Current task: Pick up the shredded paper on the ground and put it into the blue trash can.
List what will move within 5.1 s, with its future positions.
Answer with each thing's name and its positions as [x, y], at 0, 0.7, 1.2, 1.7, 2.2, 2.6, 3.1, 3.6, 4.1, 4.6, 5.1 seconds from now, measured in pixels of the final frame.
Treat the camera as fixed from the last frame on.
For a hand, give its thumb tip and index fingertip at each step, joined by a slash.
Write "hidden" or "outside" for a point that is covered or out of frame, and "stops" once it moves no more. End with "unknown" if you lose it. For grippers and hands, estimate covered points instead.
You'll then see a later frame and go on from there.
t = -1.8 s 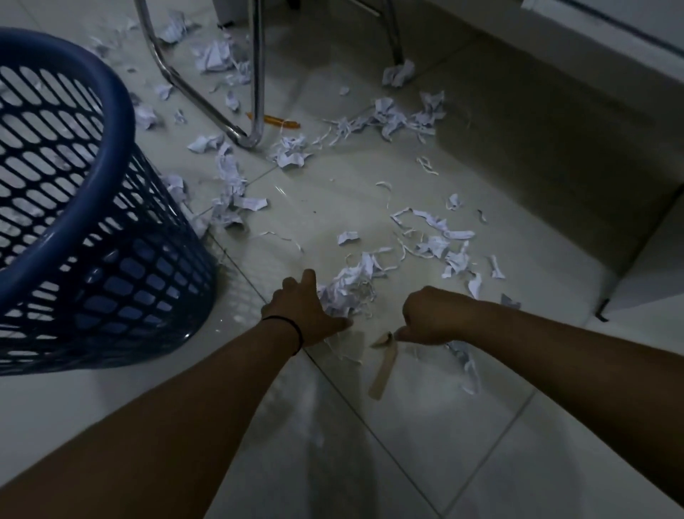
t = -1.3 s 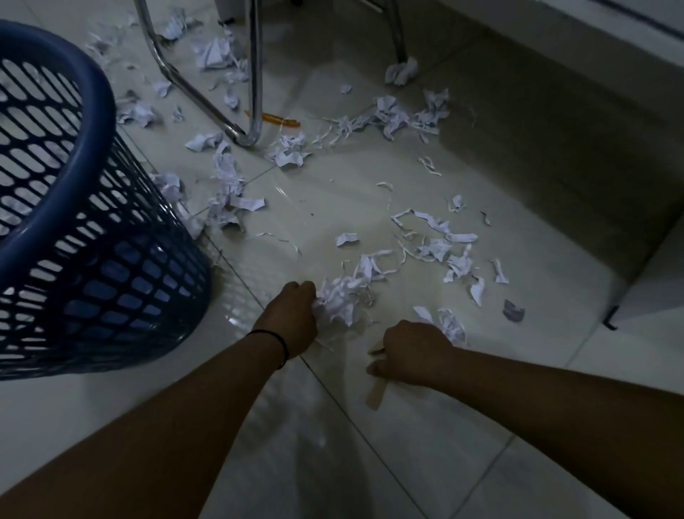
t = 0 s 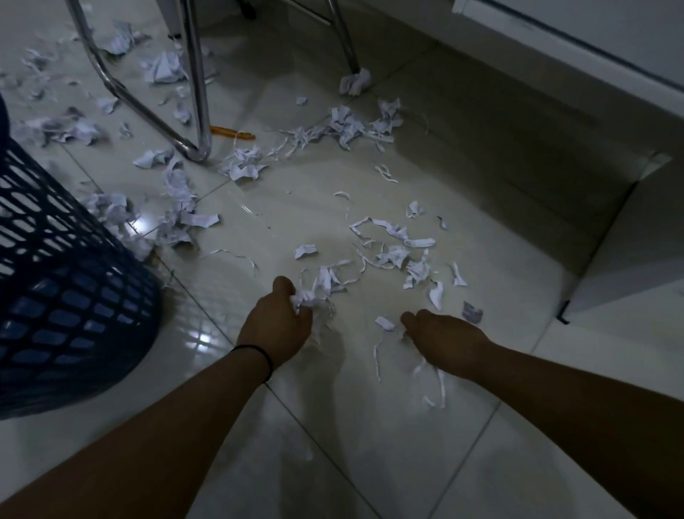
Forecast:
large clump of shredded white paper: [308, 297] [330, 308] [335, 306] [332, 212] outside outside [38, 296] stops
small bunch of white paper shreds: [419, 358] [436, 362] [469, 332] [337, 277] hidden outside outside outside hidden hidden hidden
left hand: [304, 301]/[294, 289] [343, 324]/[335, 302] [343, 312]/[345, 309] [326, 210]/[311, 224] outside outside outside outside outside [280, 345]/[278, 283] [281, 371]/[280, 302]
right hand: [416, 333]/[399, 313] [429, 376]/[431, 361] [470, 318]/[473, 311] [389, 207]/[386, 224] outside outside outside outside [134, 23]/[179, 81] [369, 331]/[377, 307] [363, 362]/[375, 309]

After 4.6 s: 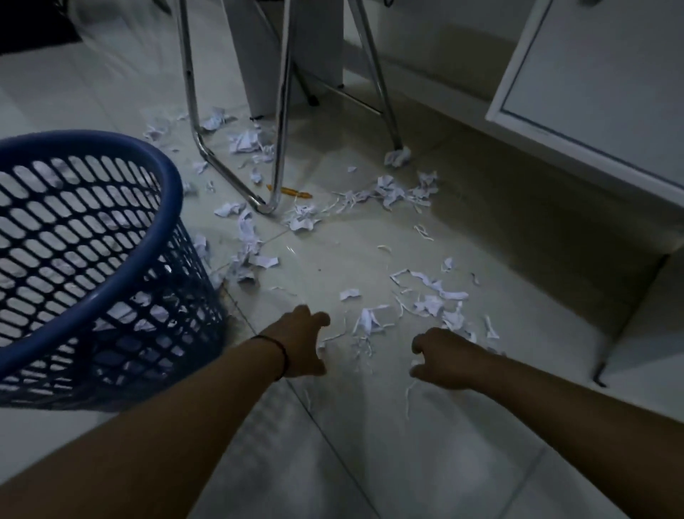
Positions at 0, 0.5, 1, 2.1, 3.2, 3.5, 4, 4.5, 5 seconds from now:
tangle of thin white paper strips: [369, 321] [369, 321] [369, 321] [367, 322] [385, 338] [376, 326] [362, 308] [349, 292] hidden
handful of torn white paper scraps: [442, 311] [442, 311] [442, 311] [442, 311] [442, 311] [435, 307] [442, 299] [429, 272] [410, 231]
left hand: [329, 374]/[329, 319] [323, 402]/[326, 339] [327, 343]/[338, 337] [366, 334]/[370, 323] [381, 351]/[385, 334] [407, 368]/[380, 351] [370, 334]/[367, 318] [349, 293]/[345, 278] [372, 309]/[365, 312]
right hand: [408, 370]/[415, 350] [400, 402]/[412, 353] [415, 359]/[419, 368] [509, 357]/[512, 365] [492, 312]/[488, 299] [427, 318]/[443, 299] [450, 307]/[441, 291] [417, 321]/[419, 325] [437, 290]/[439, 301]

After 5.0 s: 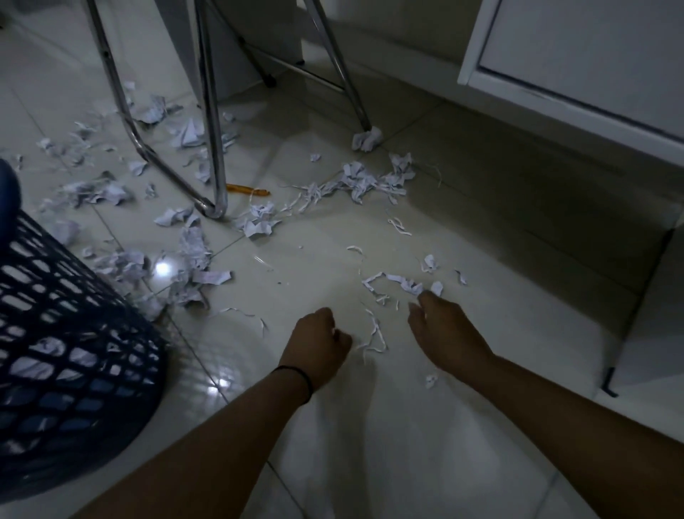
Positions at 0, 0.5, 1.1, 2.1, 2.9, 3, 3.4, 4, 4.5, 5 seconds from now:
handful of torn white paper scraps: [367, 242] [295, 156] outside outside hidden hidden hidden hidden hidden hidden
bunch of narrow white paper shreds: [374, 332] [374, 332] [374, 332] [374, 332] [374, 332] [374, 332] [379, 330] [370, 327] [366, 326] [331, 307]
left hand: [339, 330]/[330, 334] [145, 55]/[178, 78] outside outside [377, 275]/[372, 263] [378, 323]/[376, 295] [380, 358]/[389, 322] [364, 327]/[381, 330] [369, 320]/[389, 319] [326, 298]/[338, 297]
right hand: [414, 300]/[418, 312] [276, 98]/[288, 155] outside outside [396, 299]/[404, 303] [424, 318]/[431, 321] [421, 362]/[454, 346] [422, 311]/[426, 323] [377, 327]/[370, 326] [472, 264]/[495, 251]

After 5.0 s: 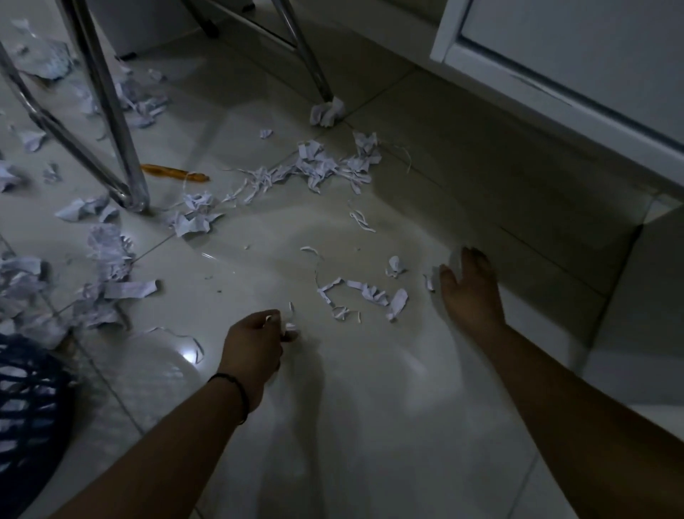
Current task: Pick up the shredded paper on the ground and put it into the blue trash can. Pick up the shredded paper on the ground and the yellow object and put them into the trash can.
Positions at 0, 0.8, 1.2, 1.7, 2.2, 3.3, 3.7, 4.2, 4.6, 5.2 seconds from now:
blue plastic trash basket: [32, 417] [32, 417] [32, 417] [32, 417] [32, 417] [32, 417] [32, 417] outside outside outside
bunch of narrow white paper shreds: [280, 324] [327, 291] [333, 313] [266, 321] [191, 334] hidden outside outside hidden hidden
small white paper scraps: [385, 296] [382, 286] [394, 264] [353, 302] [310, 341] outside outside outside hidden hidden
left hand: [273, 316]/[287, 313] [338, 292]/[325, 274] [329, 325]/[324, 319] [272, 312]/[270, 338] [200, 332]/[189, 351] unknown
right hand: [440, 268]/[465, 251] [383, 286]/[396, 258] [392, 300]/[388, 281] [382, 295]/[392, 296] [295, 359]/[313, 350] unknown

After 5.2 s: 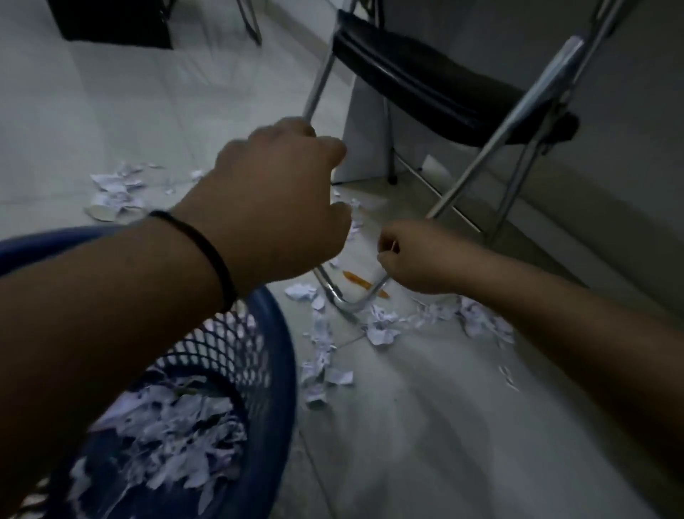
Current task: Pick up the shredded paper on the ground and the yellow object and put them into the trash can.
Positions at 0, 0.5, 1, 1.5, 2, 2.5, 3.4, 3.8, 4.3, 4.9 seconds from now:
wad of white paper and strings: [510, 313] [510, 313] [510, 313] [510, 313] [497, 322] [453, 325] [411, 322] [397, 325] [394, 320] [404, 315]
bunch of crumpled white paper: [476, 318] [476, 318] [476, 318] [476, 318] [476, 318] [476, 318] [476, 318] [476, 318] [476, 318] [453, 319]
left hand: [355, 196]/[342, 147] [492, 282]/[474, 273] [462, 362]/[455, 351] [455, 331]/[476, 336] [444, 328]/[450, 334] [458, 315]/[479, 323] [421, 318]/[417, 326] [408, 325]/[412, 330] [405, 311]/[409, 326] [409, 307]/[416, 328]
right hand: [378, 252]/[379, 259] [455, 337]/[463, 345] [495, 377]/[503, 368] [468, 339]/[456, 337] [496, 328]/[501, 315] [458, 328]/[451, 317] [488, 308]/[492, 298] [478, 265]/[488, 259] [488, 270]/[484, 273] [461, 315]/[464, 317]

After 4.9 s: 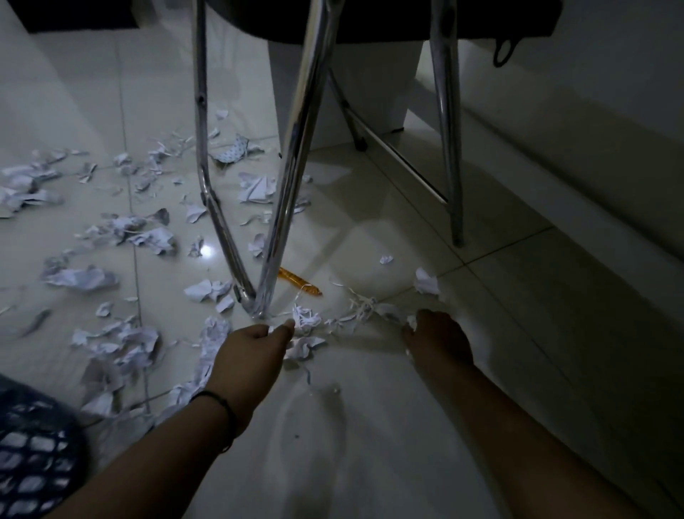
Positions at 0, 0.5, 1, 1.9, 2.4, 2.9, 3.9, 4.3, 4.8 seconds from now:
wad of white paper and strings: [275, 329] [129, 227] hidden outside hidden hidden hidden hidden hidden
bunch of crumpled white paper: [406, 321] [311, 258] outside outside outside hidden hidden hidden hidden
white paper scraps with strings: [305, 332] [305, 332] [305, 332] [305, 332] [305, 332] [305, 332] [305, 332] [308, 328] [298, 357]
torn white paper piece: [426, 282] [426, 282] [426, 282] [426, 282] [426, 282] [426, 282] [426, 282] [416, 286] [383, 261]
left hand: [290, 317]/[284, 349] [187, 200]/[139, 274] unknown
right hand: [407, 319]/[417, 319] [240, 266]/[291, 279] unknown

